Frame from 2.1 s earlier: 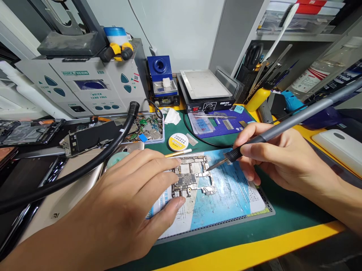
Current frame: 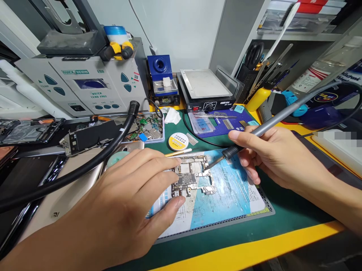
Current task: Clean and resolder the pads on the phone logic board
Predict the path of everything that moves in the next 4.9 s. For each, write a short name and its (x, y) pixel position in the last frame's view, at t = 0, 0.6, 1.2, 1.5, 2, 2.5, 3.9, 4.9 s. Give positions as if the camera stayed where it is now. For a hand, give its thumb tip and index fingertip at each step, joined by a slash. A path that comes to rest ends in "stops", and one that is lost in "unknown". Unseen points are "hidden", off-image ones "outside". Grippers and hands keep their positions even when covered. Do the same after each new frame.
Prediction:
gray soldering iron: (260, 131) (253, 131) (251, 131) (251, 131) (252, 131) (251, 131) (256, 129) (258, 129)
right hand: (225, 138)/(251, 155) (219, 137)/(248, 158) (218, 138)/(249, 157) (218, 138)/(249, 157) (219, 138)/(250, 157) (218, 139)/(250, 158) (224, 148)/(246, 155) (226, 147)/(242, 153)

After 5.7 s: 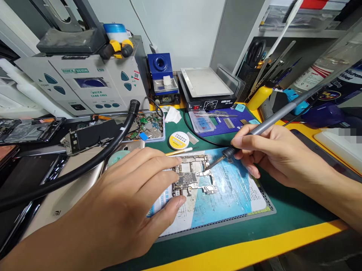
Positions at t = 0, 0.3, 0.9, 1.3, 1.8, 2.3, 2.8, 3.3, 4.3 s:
gray soldering iron: (260, 129) (262, 128) (264, 128) (270, 125) (267, 123) (265, 128) (275, 128) (275, 127) (260, 127)
left hand: (174, 194)/(180, 182) (175, 194)/(180, 183) (175, 193)/(179, 183) (173, 194)/(180, 185) (178, 195)/(179, 190) (179, 198)/(181, 191) (178, 198)/(185, 189) (178, 193)/(187, 180) (175, 191)/(179, 179)
right hand: (228, 144)/(240, 151) (234, 143)/(244, 150) (234, 143)/(241, 147) (237, 140)/(248, 146) (230, 124)/(250, 151) (230, 128)/(239, 142) (235, 127)/(254, 147) (237, 122)/(247, 139) (232, 138)/(232, 145)

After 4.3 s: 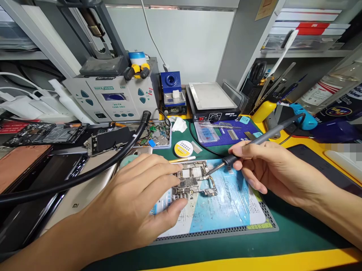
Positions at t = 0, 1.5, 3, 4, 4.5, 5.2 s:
right hand: (232, 150)/(232, 156) (227, 154)/(234, 164) (226, 159)/(232, 161) stops

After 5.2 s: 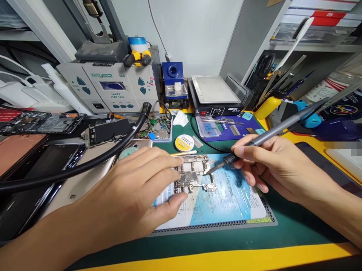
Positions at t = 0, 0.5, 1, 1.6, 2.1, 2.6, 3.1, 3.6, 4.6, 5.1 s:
gray soldering iron: (261, 140) (262, 139) (261, 140) (261, 139) (262, 140) (264, 138) (267, 136) (275, 146) (272, 142) (266, 130)
phone logic board: (192, 173) (192, 173) (192, 173) (192, 174) (192, 174) (192, 174) (192, 174) (191, 175) (192, 176) (191, 182)
left hand: (180, 189)/(179, 182) (179, 191)/(179, 183) (177, 191)/(178, 184) (179, 191)/(178, 183) (178, 191)/(179, 182) (179, 190)/(180, 182) (177, 192)/(179, 184) (179, 190)/(179, 185) (177, 190)/(181, 184) (173, 194)/(184, 185)
right hand: (232, 151)/(238, 156) (230, 152)/(237, 156) (229, 153)/(236, 156) (230, 154)/(236, 155) (231, 153)/(238, 155) (231, 149)/(238, 154) (238, 146)/(241, 147) (249, 161)/(243, 151) (245, 152)/(240, 146) (241, 132)/(243, 139)

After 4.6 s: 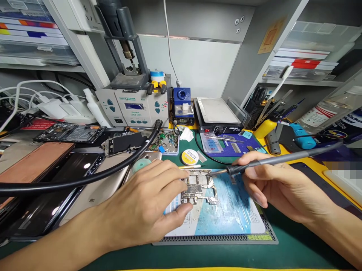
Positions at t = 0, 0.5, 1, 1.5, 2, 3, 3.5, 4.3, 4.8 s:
gray soldering iron: (265, 162) (261, 151) (250, 148) (248, 151) (245, 149) (243, 148) (243, 147) (245, 149) (245, 149)
right hand: (243, 169)/(239, 163) (240, 151)/(242, 157) (235, 155)/(237, 157) (232, 158)/(238, 161) (230, 156)/(237, 159) (231, 158)/(234, 155) (231, 154)/(237, 159) (229, 150)/(250, 176) (227, 150)/(245, 170)

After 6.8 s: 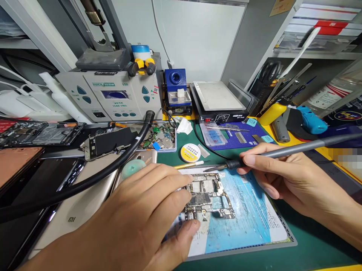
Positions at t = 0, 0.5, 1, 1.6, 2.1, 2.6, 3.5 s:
gray soldering iron: (271, 154) (278, 164) (278, 169) (277, 173) (277, 172) (273, 158) (272, 160)
left hand: (191, 215)/(193, 202) (194, 212)/(195, 195) (191, 214)/(192, 196) stops
right hand: (244, 157)/(247, 168) (248, 159)/(255, 173) (247, 163)/(253, 179) (245, 165)/(252, 178) (245, 165)/(253, 178) (245, 153)/(257, 174) (245, 155)/(261, 174)

